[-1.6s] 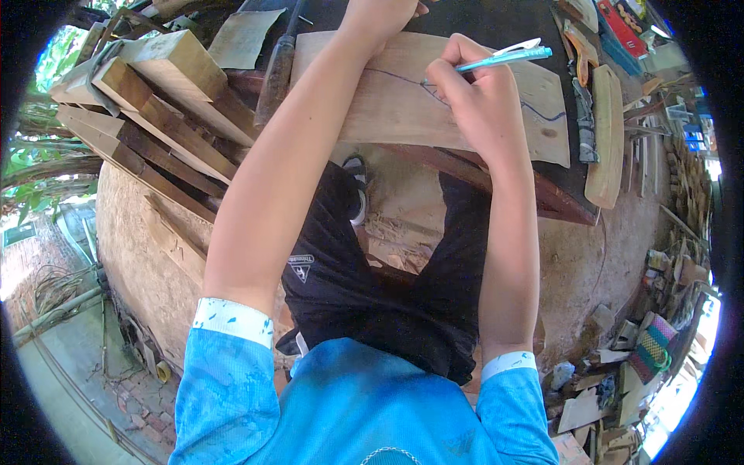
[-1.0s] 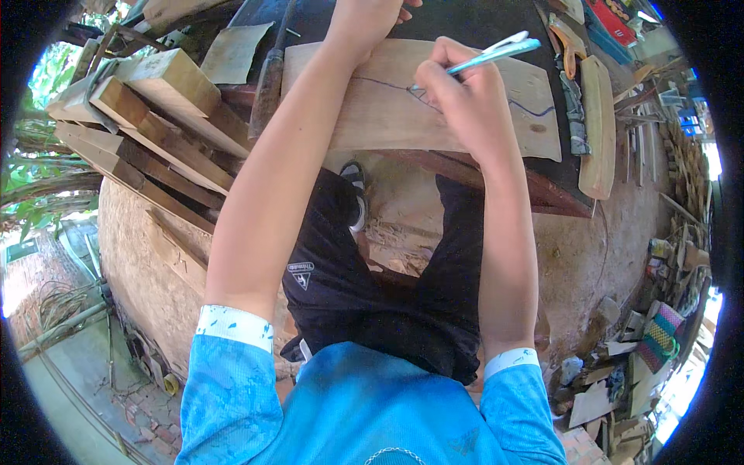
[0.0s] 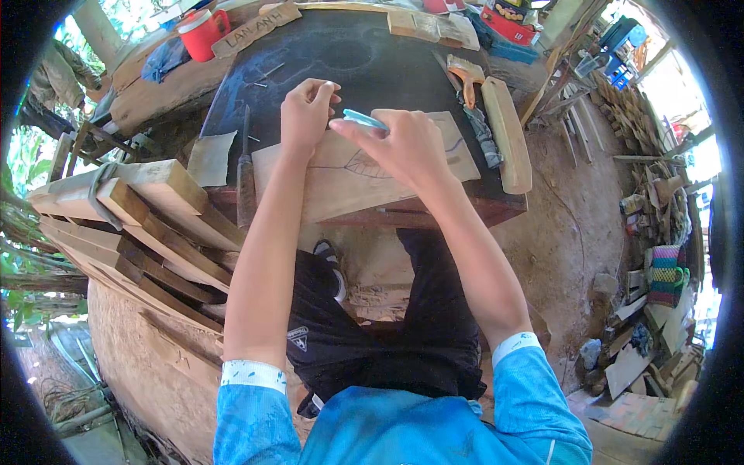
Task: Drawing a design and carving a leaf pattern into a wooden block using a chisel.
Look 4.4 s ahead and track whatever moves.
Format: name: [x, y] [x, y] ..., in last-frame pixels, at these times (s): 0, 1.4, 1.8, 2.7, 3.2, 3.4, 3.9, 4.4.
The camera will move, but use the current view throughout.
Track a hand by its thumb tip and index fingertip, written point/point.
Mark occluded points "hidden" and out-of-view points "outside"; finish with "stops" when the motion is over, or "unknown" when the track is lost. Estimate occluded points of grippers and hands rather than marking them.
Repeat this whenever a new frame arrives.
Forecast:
light blue pen: [364, 120] [368, 76] stops
wooden block mallet: [508, 135] [498, 104] [498, 112] stops
left hand: [329, 85]/[336, 87] [329, 81]/[331, 84] [264, 117]/[261, 110] [234, 135]/[237, 130] [239, 135]/[241, 129] [243, 134]/[241, 128] [301, 117]/[303, 113] [331, 142]/[336, 120]
right hand: [339, 126]/[386, 149] [488, 121]/[506, 104] [489, 124]/[502, 104] stops

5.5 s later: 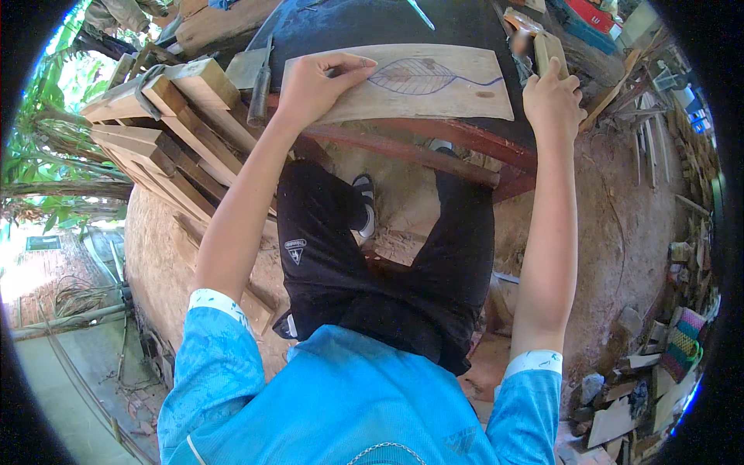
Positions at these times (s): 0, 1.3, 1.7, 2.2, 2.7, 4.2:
wooden block mallet: [551, 67] [562, 76] [428, 67] [425, 61] [402, 101] [452, 114]
left hand: [365, 72]/[364, 66] [377, 74]/[375, 67] stops
right hand: [541, 74]/[559, 62] [556, 70]/[568, 46] [459, 93]/[438, 51] [440, 90]/[421, 40] [418, 110]/[402, 66] [480, 68]/[464, 71]

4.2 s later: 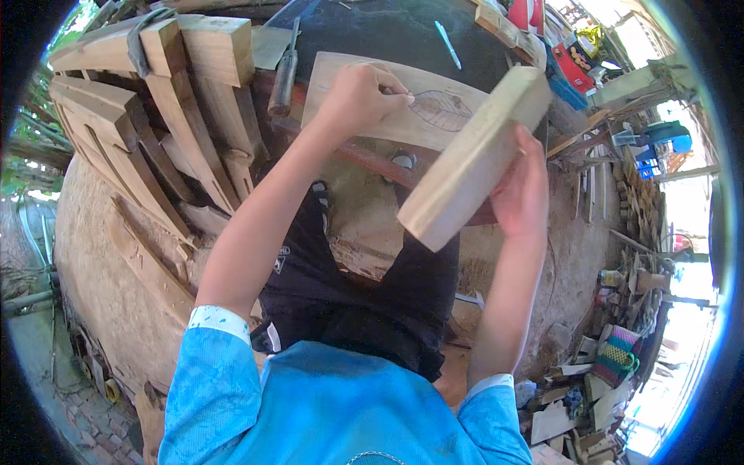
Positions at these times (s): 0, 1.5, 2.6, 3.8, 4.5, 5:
wooden block mallet: [477, 157] [450, 149] [445, 104] [426, 120] [449, 91] [548, 181]
right hand: [518, 130]/[493, 123] [451, 181]/[483, 126] [436, 139]/[462, 82] [430, 146]/[456, 88] [437, 137]/[472, 80] [542, 186]/[563, 192]

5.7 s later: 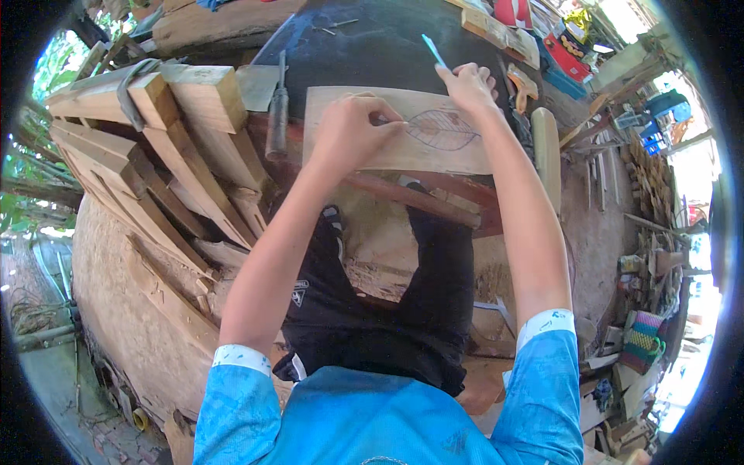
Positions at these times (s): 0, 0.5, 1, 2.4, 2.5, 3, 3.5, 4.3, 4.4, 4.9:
light blue pen: [436, 53] [513, 70] [494, 106] [536, 105] [537, 104] [539, 107] [537, 105] [533, 105] [535, 102] [537, 108]
left hand: [402, 126]/[390, 120] [399, 111]/[387, 107] [391, 109]/[379, 106] [386, 107]/[377, 102] stops
right hand: [446, 67]/[469, 69] [534, 56]/[531, 54] [490, 94]/[497, 79] [511, 101]/[511, 107] [514, 101]/[515, 107] stops

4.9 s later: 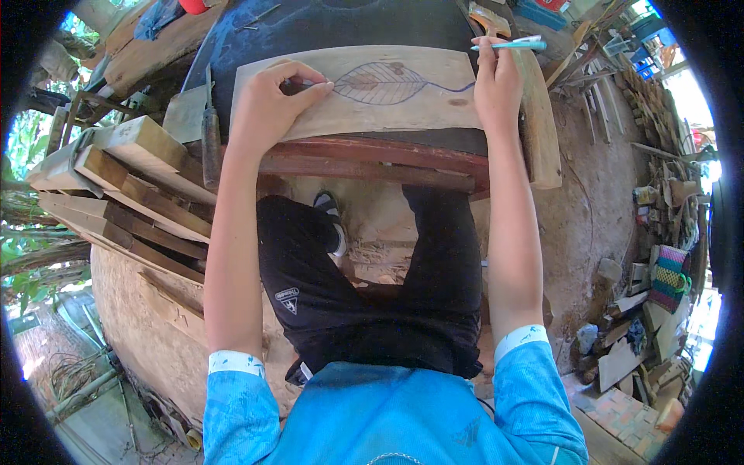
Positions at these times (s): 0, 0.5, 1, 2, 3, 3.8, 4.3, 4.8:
light blue pen: [509, 45] [443, 31] [378, 3] stops
thin wooden board with leaf drawing: [358, 91] [358, 91] [358, 91] [358, 91] [358, 91] [353, 126] [350, 110] [351, 111]
wooden block mallet: [539, 119] [539, 119] [539, 119] [539, 119] [539, 119] [539, 119] [539, 119] [518, 84]
chisel with wooden handle: [210, 126] [210, 126] [210, 126] [206, 128] [402, 151] [480, 122] [474, 111] [474, 124]
left hand: [323, 88]/[312, 85] [323, 89]/[313, 85] [324, 88]/[313, 83] [228, 164]/[200, 163] [474, 171]/[503, 114] [521, 153]/[566, 144] [516, 140]/[537, 114] [517, 157]/[524, 137]
right hand: [481, 42]/[481, 44] [467, 42]/[460, 51] [458, 47]/[450, 55] [449, 49]/[445, 58] [434, 68]/[445, 43] [429, 85]/[419, 54] [428, 68]/[421, 42] [502, 65]/[497, 36]

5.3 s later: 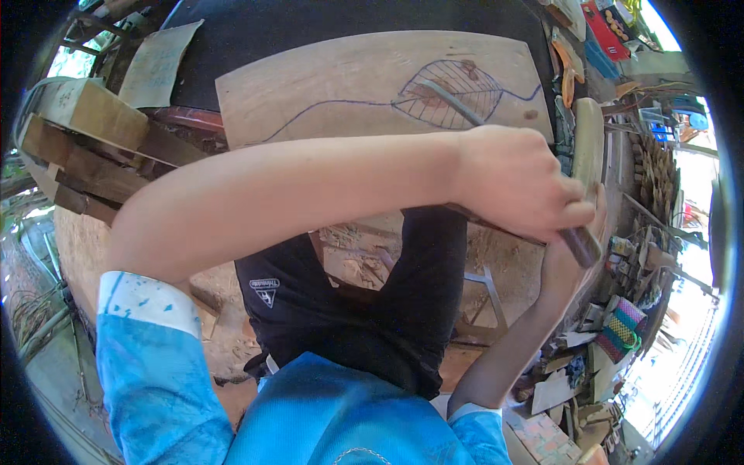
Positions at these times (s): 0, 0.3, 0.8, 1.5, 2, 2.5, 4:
thin wooden board with leaf drawing: [381, 102] [364, 92] [357, 92] stops
wooden block mallet: [588, 157] [582, 164] [578, 172] [584, 155] [587, 152] [587, 155] [574, 293]
chisel with wooden handle: [511, 157] [500, 117] [515, 117] [504, 137] [507, 137] [513, 133] [519, 135]
left hand: [549, 239]/[561, 205] [553, 176]/[556, 138] [557, 168]/[583, 144] [538, 202]/[542, 155] [545, 202]/[547, 155] [554, 205]/[544, 149] [554, 206]/[552, 152]
right hand: [562, 205]/[600, 184] [568, 194]/[600, 179] [566, 196]/[601, 179] [567, 207]/[601, 180] [566, 199]/[598, 181] [575, 197]/[601, 187] [572, 317]/[602, 279]

